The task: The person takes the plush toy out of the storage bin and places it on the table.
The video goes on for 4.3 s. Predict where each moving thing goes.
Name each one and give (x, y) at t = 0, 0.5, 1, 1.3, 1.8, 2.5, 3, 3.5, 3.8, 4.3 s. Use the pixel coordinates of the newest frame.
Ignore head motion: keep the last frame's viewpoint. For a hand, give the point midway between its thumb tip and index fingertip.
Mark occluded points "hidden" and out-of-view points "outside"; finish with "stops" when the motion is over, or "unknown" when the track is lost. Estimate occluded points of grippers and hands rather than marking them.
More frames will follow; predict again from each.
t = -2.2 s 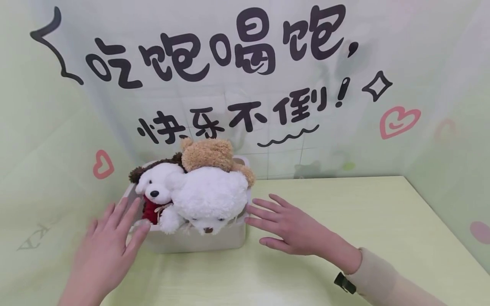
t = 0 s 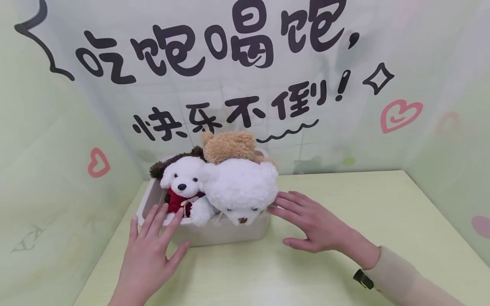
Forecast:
white teddy bear in blue hoodie: (240, 192) (240, 192) (240, 192) (240, 192) (237, 191) (232, 193) (231, 191) (231, 182) (237, 173) (247, 167)
right hand: (269, 224) (268, 224) (278, 196) (257, 194) (237, 202) (231, 203) (231, 200) (233, 191) (243, 177) (255, 161)

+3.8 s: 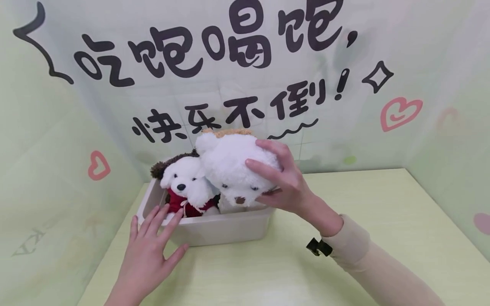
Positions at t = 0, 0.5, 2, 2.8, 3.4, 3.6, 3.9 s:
white teddy bear in blue hoodie: (234, 174) (244, 168) (306, 128) (334, 143) (345, 148) (338, 157) (325, 166)
right hand: (241, 178) (253, 161) (341, 114) (360, 124) (365, 126) (355, 134) (335, 144)

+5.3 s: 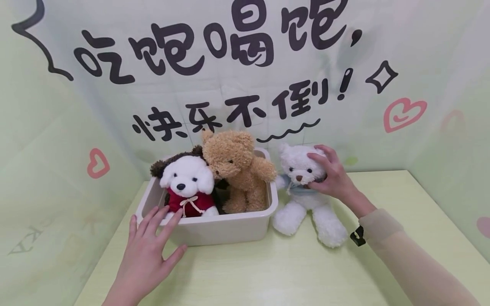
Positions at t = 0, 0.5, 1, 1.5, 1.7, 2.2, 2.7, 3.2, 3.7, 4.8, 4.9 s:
white teddy bear in blue hoodie: (306, 191) (305, 193) (304, 192) (304, 192) (303, 191) (298, 182) stops
right hand: (302, 168) (304, 167) (300, 166) (300, 164) (301, 165) (302, 165) (304, 160) (285, 156) (260, 155) (221, 165) (218, 165)

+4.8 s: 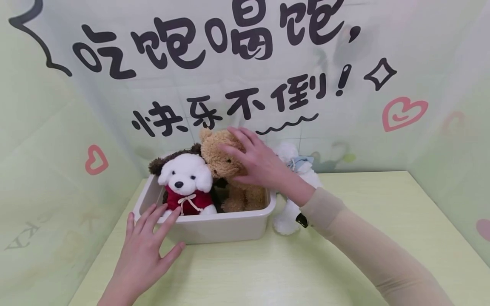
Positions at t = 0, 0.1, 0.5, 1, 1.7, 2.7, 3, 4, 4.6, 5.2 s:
tan teddy bear: (232, 170) (232, 170) (232, 172) (232, 171) (236, 161) (253, 140) (264, 129) (317, 117) (353, 116) (369, 127)
right hand: (219, 164) (216, 164) (211, 166) (216, 165) (225, 149) (256, 123) (274, 115) (334, 101) (374, 103) (383, 115)

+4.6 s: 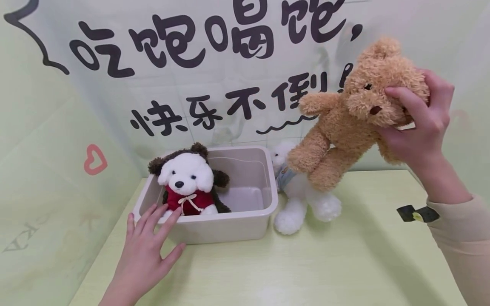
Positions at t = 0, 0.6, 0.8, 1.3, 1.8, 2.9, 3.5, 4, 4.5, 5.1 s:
tan teddy bear: (357, 116) (373, 127) (372, 137) (371, 155) (361, 174) (357, 183) stops
right hand: (378, 103) (387, 115) (383, 123) (383, 141) (365, 158) (352, 165) (349, 164) (353, 160) stops

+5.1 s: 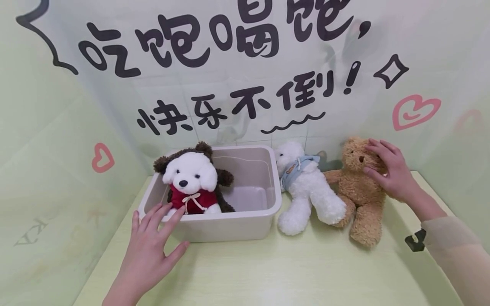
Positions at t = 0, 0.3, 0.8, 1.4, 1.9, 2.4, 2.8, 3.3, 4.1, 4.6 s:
right hand: (358, 158) (354, 158) (349, 158) (299, 160) (247, 175) (209, 180) (198, 173) (184, 176) stops

